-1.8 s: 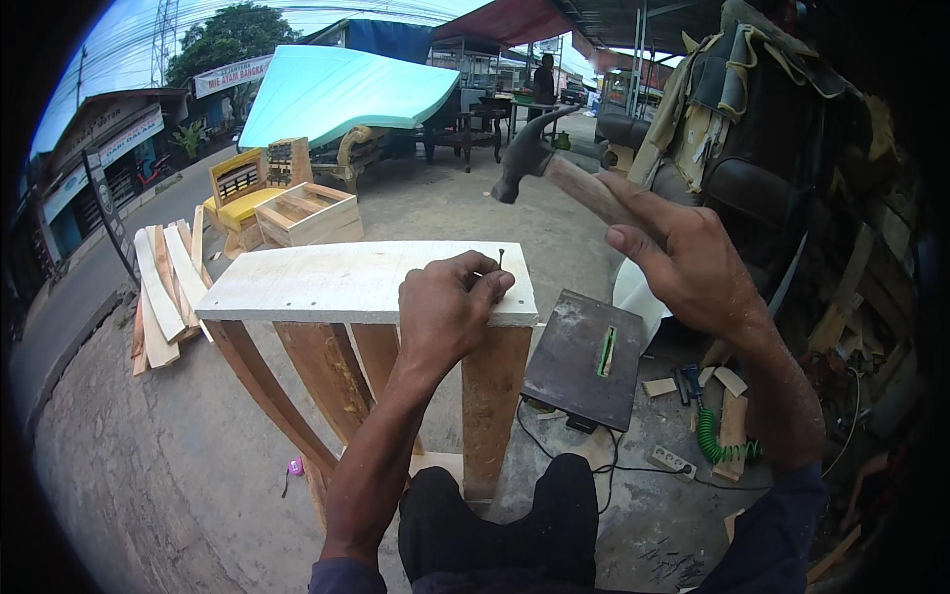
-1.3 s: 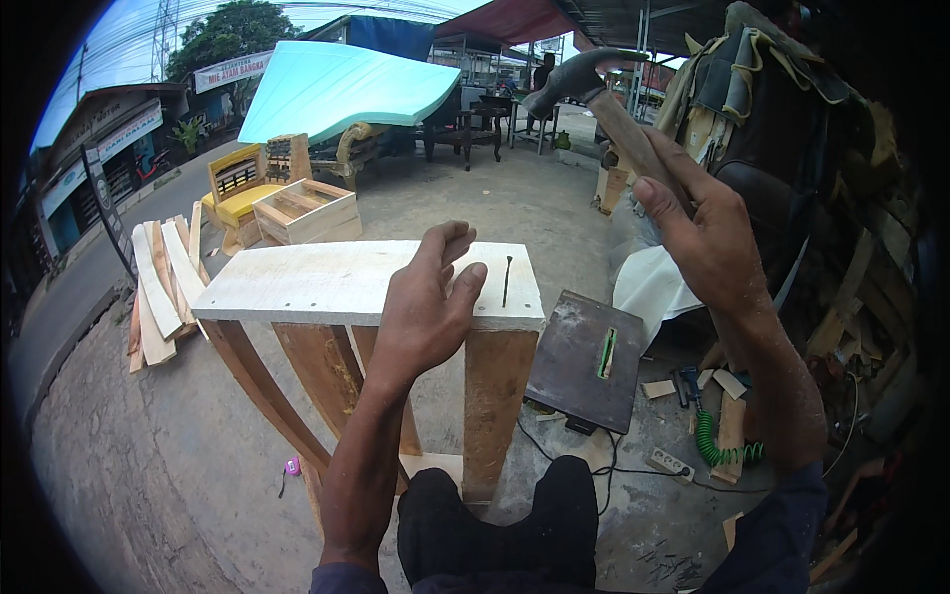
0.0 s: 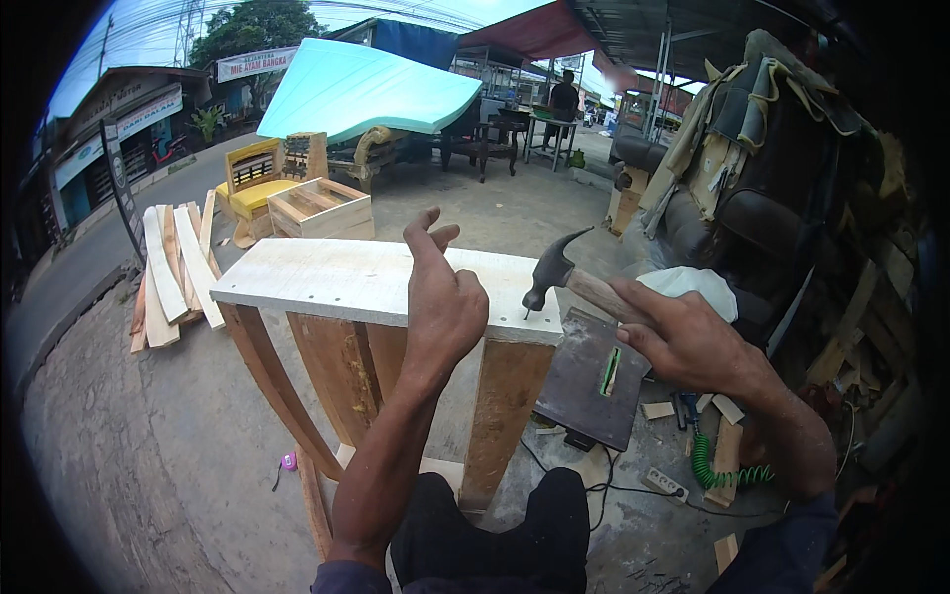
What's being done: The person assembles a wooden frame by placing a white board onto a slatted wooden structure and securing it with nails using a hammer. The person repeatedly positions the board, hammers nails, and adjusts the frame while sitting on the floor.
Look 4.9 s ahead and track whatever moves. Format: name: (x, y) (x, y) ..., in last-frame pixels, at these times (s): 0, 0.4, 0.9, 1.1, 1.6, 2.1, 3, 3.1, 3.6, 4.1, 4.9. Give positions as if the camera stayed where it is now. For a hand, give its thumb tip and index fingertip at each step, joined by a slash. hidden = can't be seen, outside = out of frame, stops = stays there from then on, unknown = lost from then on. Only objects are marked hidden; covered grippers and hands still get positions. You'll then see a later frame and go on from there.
claw hammer with wooden handle: (597, 291) (691, 193) (583, 300) (634, 341) hidden hidden hidden hidden hidden hidden hidden
slatted wooden frame with white board: (389, 353) (389, 353) (389, 353) (389, 353) (440, 365) (436, 396) (309, 366) (309, 356) (303, 354) (335, 372) (362, 396)
left hand: (452, 278)/(425, 217) (444, 269)/(419, 207) (446, 273)/(426, 219) (440, 334)/(419, 305) (477, 312)/(473, 306) (367, 319)/(382, 315) (186, 415)/(197, 401) (230, 387)/(212, 383) (249, 314)/(206, 326) (252, 383)/(225, 364) (277, 394)/(202, 369)
right hand: (648, 281)/(647, 237) (657, 271)/(657, 214) (612, 330)/(602, 270) (634, 384)/(647, 337) (582, 592)/(595, 585) (529, 486)/(562, 376) (384, 295)/(342, 241) (381, 270)/(338, 219) (363, 243)/(316, 231) (425, 258)/(382, 245) (470, 315)/(400, 302)

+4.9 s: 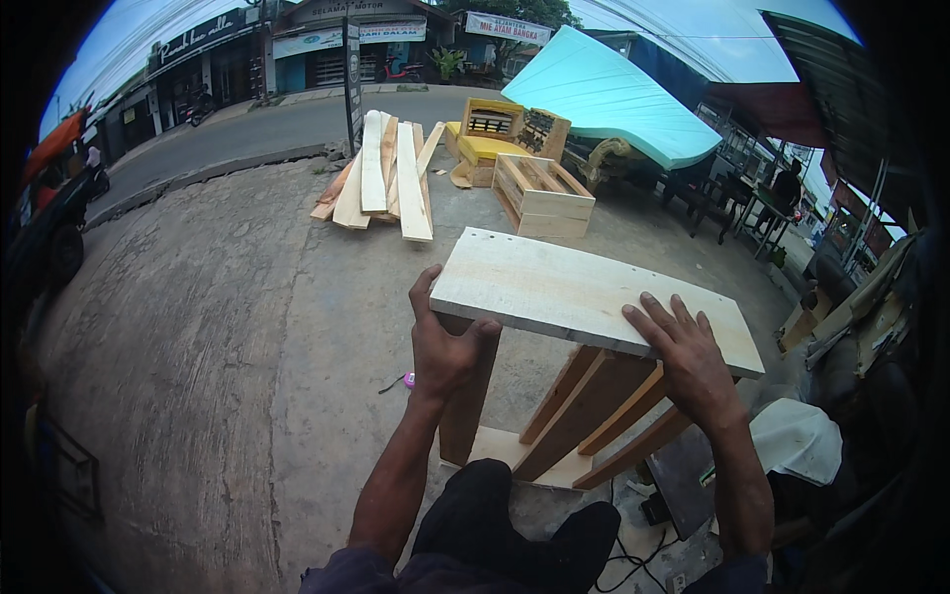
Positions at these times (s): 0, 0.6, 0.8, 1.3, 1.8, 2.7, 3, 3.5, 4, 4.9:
slatted wooden frame with white board: (572, 364) (592, 356) (597, 351) (588, 350) (581, 370) (592, 368) (608, 369) (613, 393) (607, 390) (556, 378)
left hand: (503, 323)/(436, 265) (482, 283)/(453, 246) (478, 279)/(452, 245) (467, 271)/(443, 240) (476, 269)/(447, 235) (616, 341)/(628, 293) (617, 331)/(629, 287) (617, 309)/(605, 264) (607, 291)/(578, 245) (554, 236)/(534, 204)
right hand: (674, 352)/(634, 311) (658, 329)/(647, 283) (719, 346)/(766, 310) (696, 358)/(741, 333) (702, 358)/(742, 335) (699, 366)/(744, 343) (706, 366)/(750, 342) (724, 371)/(751, 356) (705, 371)/(740, 344) outside

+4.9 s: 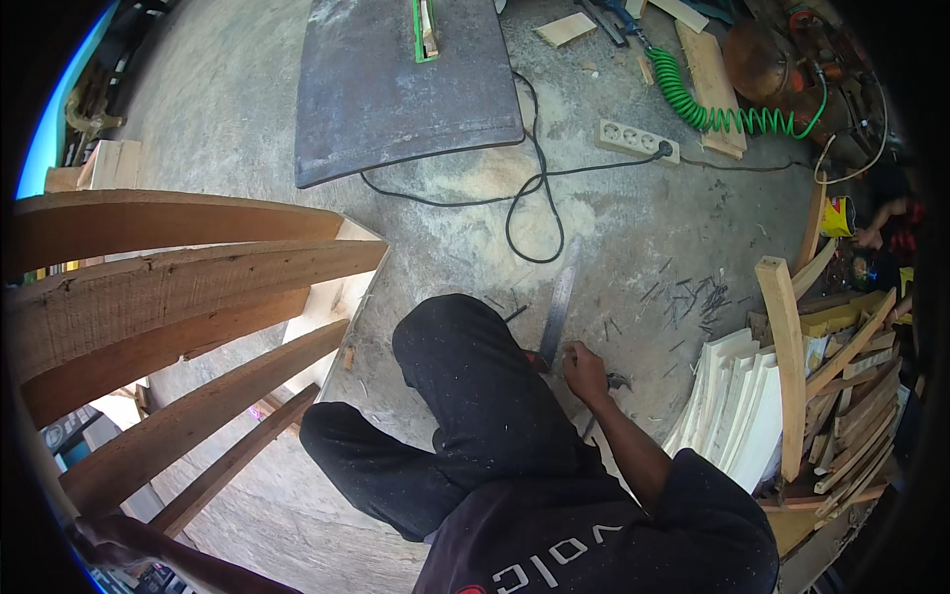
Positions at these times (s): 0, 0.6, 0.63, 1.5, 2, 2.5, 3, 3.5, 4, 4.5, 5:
slatted wooden frame with white board: (193, 334) (124, 365) (124, 360) (137, 375) (137, 375) (137, 375) (137, 375) (137, 375) (127, 370) (131, 438) (128, 432)
right hand: (567, 357)/(571, 350) (595, 310)/(597, 310) (592, 304)/(592, 303) (594, 373)/(612, 363) (591, 332)/(608, 322) unknown

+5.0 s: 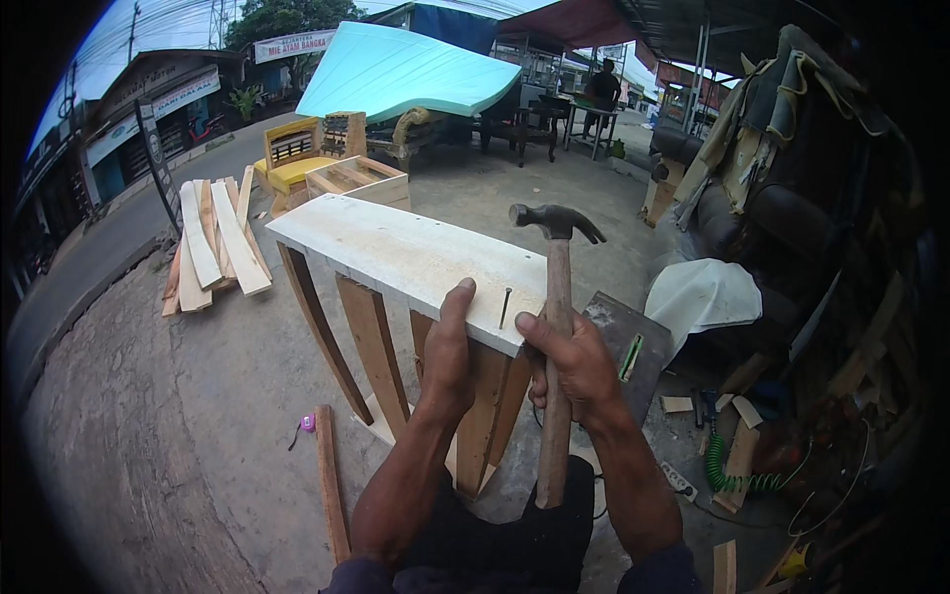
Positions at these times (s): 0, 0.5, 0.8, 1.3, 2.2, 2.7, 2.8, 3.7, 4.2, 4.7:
claw hammer with wooden handle: (558, 319) (551, 320) (602, 307) (582, 330) (552, 331) (649, 291) (641, 298) (592, 307) (745, 119) (576, 315)
left hand: (465, 282)/(487, 285) (457, 293)/(482, 288) (457, 289)/(473, 284) (450, 289)/(473, 287) (455, 310)/(476, 312) (455, 317)/(473, 323) (449, 316)/(474, 327) (449, 316)/(468, 326) (451, 313)/(478, 329) (457, 314)/(481, 322)
right hand: (521, 316)/(523, 332) (513, 324)/(514, 343) (580, 322)/(585, 331) (535, 351)/(560, 338) (517, 362)/(529, 349) (630, 351)/(636, 293) (643, 356)/(651, 283) (644, 337)/(639, 259) (686, 260)/(683, 165) (646, 332)/(632, 251)

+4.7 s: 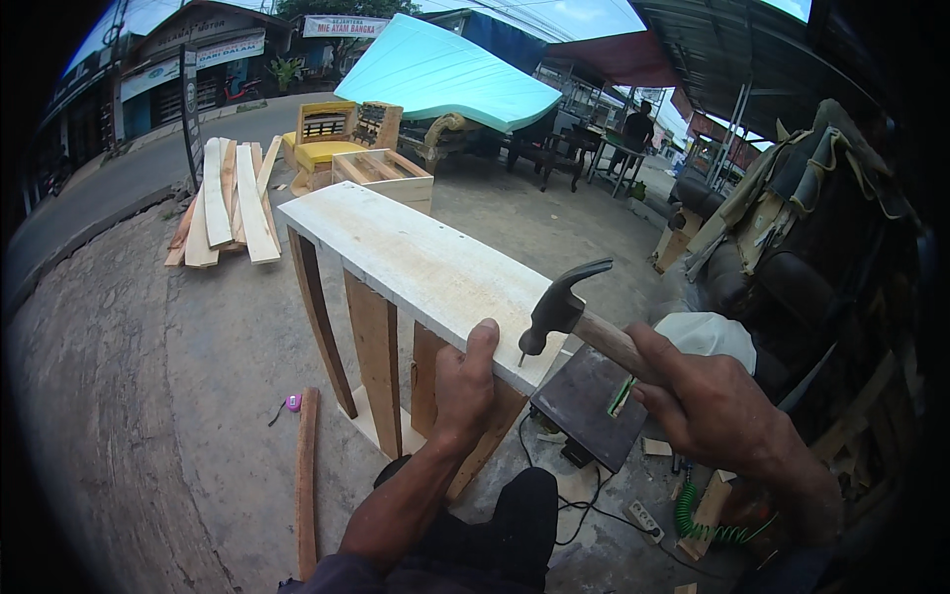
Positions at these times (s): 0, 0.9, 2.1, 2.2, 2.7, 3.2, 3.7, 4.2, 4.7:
claw hammer with wooden handle: (609, 342) (784, 426) (840, 375) (614, 357) (632, 369) (799, 358) (609, 339) (630, 355) outside
slatted wooden frame with white board: (423, 330) (423, 328) (426, 337) (420, 333) (419, 324) (419, 332) (407, 331) (395, 332) (413, 347)
left hand: (485, 321)/(502, 334) (487, 314)/(499, 327) (482, 306)/(498, 312) (478, 304)/(500, 313) (474, 296)/(500, 313) (533, 397)/(497, 355) (543, 391)/(498, 359) (528, 382)/(489, 348) (433, 280)/(429, 274)
right hand: (667, 367)/(668, 292) (737, 447)/(746, 406) (847, 354)/(816, 323) (686, 374)/(689, 359) (633, 413)/(652, 392) (763, 378)/(743, 373) (652, 372)/(660, 363) (622, 389)/(634, 385) outside

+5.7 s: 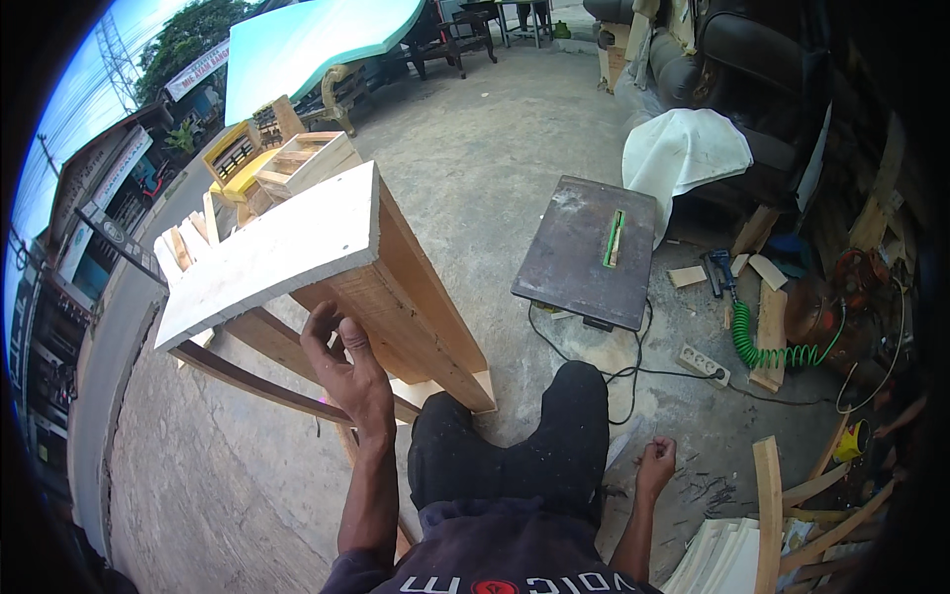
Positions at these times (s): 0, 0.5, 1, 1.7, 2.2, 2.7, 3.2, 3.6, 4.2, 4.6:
claw hammer with wooden handle: hidden hidden hidden (531, 180) (393, 166) outside (403, 160) (423, 125) (453, 147) (427, 219)
slatted wooden frame with white board: (327, 304) (312, 313) (312, 313) (312, 313) (312, 313) (309, 312) (314, 311) (308, 310) (310, 317) (308, 321)
metal nail: hidden hidden (310, 217) (331, 211) (349, 210) (349, 233) (349, 233) (349, 233) (349, 233) hidden
left hand: (363, 321)/(343, 301) (481, 459)/(478, 449) (328, 207)/(330, 208) (350, 210)/(350, 208) (364, 215)/(361, 212) (282, 220)/(281, 217) (290, 217)/(290, 208) (294, 214)/(295, 209) (292, 209)/(295, 213) (281, 208)/(282, 205)
right hand: (650, 448)/(652, 446) (506, 444)/(511, 427) (608, 521)/(629, 518) (598, 293)/(605, 213) (512, 211)/(450, 99) (535, 86)/outside (525, 203)/(474, 76) (542, 202)/(474, 93) (572, 251)/(522, 136) (536, 283)/(491, 199)

